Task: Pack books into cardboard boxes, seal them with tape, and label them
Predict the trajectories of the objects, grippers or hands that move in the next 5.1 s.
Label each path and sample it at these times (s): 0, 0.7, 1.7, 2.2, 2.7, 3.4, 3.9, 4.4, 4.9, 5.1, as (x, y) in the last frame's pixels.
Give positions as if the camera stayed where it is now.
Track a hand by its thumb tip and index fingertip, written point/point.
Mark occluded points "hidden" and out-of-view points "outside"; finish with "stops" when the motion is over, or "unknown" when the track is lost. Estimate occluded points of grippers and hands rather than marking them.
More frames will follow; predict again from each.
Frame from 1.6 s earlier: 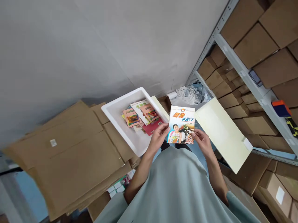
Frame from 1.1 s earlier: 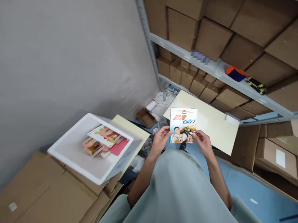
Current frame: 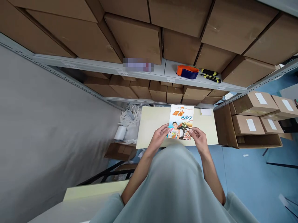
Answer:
small book with colorful cover: (181, 122) (173, 115) (183, 117) (188, 114) (187, 120) (186, 115) (186, 121) (183, 118) (186, 122) (186, 122)
left hand: (171, 128)/(171, 124) (171, 124)/(169, 121) (179, 119)/(177, 119) (191, 125)/(191, 119) (181, 120)/(179, 121) (187, 125)/(187, 121) (179, 121)/(180, 123) (185, 123)/(183, 121) (180, 122)/(177, 119) (179, 124)/(178, 121)
right hand: (189, 130)/(189, 129) (177, 123)/(178, 118) (194, 118)/(192, 115) (192, 120)/(188, 119) (196, 119)/(190, 118) (186, 122)/(184, 120) (195, 121)/(190, 123) (188, 122)/(186, 119) (195, 123)/(188, 121) (195, 123)/(190, 121)

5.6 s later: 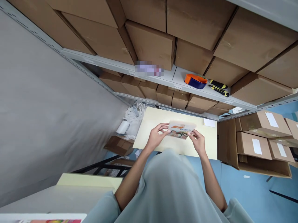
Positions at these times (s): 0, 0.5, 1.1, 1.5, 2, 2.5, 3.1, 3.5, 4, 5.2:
small book with colorful cover: (180, 130) (160, 129) (152, 117) stops
translucent wrapping sheet: hidden hidden (163, 137) (159, 134) (159, 139) (159, 136) (182, 139) (194, 139) (189, 141) (181, 139)
left hand: (169, 130)/(169, 126) (150, 130)/(151, 126) (143, 121)/(144, 116) (138, 132)/(138, 131) (134, 134)/(136, 135) (138, 136)/(138, 136) (163, 137)/(162, 137) (175, 140)/(174, 138) (178, 146)/(177, 141) (145, 121)/(145, 118)
right hand: (187, 133)/(187, 130) (164, 129)/(166, 128) unknown

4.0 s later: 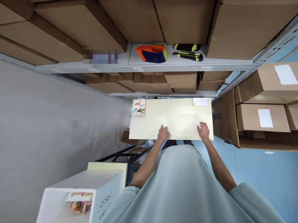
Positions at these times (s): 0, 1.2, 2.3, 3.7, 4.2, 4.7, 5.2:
small book with colorful cover: (139, 108) (139, 108) (171, 112) (196, 124) (199, 125) (200, 125) (202, 125)
translucent wrapping sheet: (182, 126) (172, 125) (172, 125) (172, 125) (172, 125) (172, 125) (176, 125)
left hand: (168, 133)/(167, 127) (130, 114)/(131, 111) (159, 114)/(160, 113) (191, 124)/(191, 124) (194, 126)/(194, 125) (193, 127)/(194, 125) (198, 130)/(198, 125)
right hand: (199, 126)/(200, 124) (138, 116)/(138, 115) (167, 119)/(170, 117) (202, 131)/(202, 131) (207, 131)/(207, 131) (209, 128)/(208, 129) (207, 127)/(209, 128)

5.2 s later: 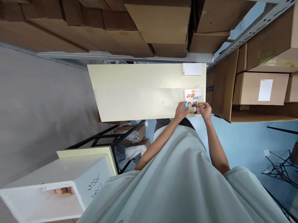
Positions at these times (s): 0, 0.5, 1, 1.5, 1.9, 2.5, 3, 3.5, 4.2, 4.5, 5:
small book with colorful cover: (193, 101) (187, 97) (178, 100) (177, 99) (178, 98) (172, 99) (156, 96) (156, 102) stops
translucent wrapping sheet: (161, 102) (160, 102) (156, 102) (155, 102) (155, 102) (147, 103) (126, 103) (124, 105) (124, 104) (117, 104) (117, 104)
left hand: (188, 107)/(188, 102) (190, 104)/(187, 101) (171, 102)/(173, 104) (172, 104)/(172, 103) (180, 109)/(180, 105) (172, 110)/(174, 104) (151, 103)/(155, 102) (150, 104)/(152, 102) (146, 105)/(150, 102) (146, 81)/(148, 75) outside
right hand: (199, 104)/(201, 105) (186, 108)/(188, 106) (184, 104)/(187, 102) (184, 104)/(186, 102) (183, 104)/(186, 102) (175, 104)/(179, 103) (157, 105)/(159, 105) (159, 108)/(162, 106) (165, 105)/(166, 104) (172, 79)/(173, 76) outside

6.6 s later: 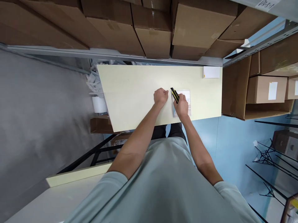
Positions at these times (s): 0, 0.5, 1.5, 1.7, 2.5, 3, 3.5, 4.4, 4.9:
small book with colorful cover: (182, 101) (182, 101) (182, 101) (182, 101) (182, 101) (182, 101) (183, 103) (206, 84) (202, 83)
yellow and black utility knife: (176, 95) (173, 100) (177, 127) (189, 121) outside outside stops
right hand: (176, 100)/(176, 96) (177, 107)/(173, 103) (181, 133)/(179, 129) (191, 127)/(192, 122) outside (199, 93)/(198, 92) (187, 103)/(188, 104) (229, 109)/(217, 95) (207, 98)/(207, 81)

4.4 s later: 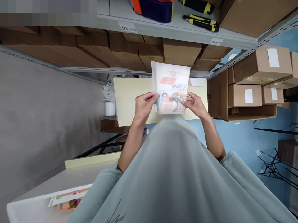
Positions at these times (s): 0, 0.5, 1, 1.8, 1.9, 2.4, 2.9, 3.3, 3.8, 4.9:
small book with colorful cover: (171, 89) (168, 88) (170, 90) (172, 91) (173, 91) (180, 84) (164, 99) (141, 97) (115, 90) (90, 101)
left hand: (160, 95)/(158, 93) (163, 94)/(163, 95) (156, 95)/(156, 91) (163, 100)/(162, 94) (164, 100)/(163, 95) (178, 98)/(172, 91) (156, 99)/(157, 104) (132, 99)/(135, 100) (110, 94)/(112, 93) (69, 126)/(85, 127)
right hand: (181, 102)/(180, 95) (172, 96)/(178, 87) (178, 91)/(175, 93) (182, 94)/(177, 94) (182, 95)/(178, 94) (181, 97)/(178, 93) (172, 100)/(171, 96) (152, 99)/(154, 99) unknown

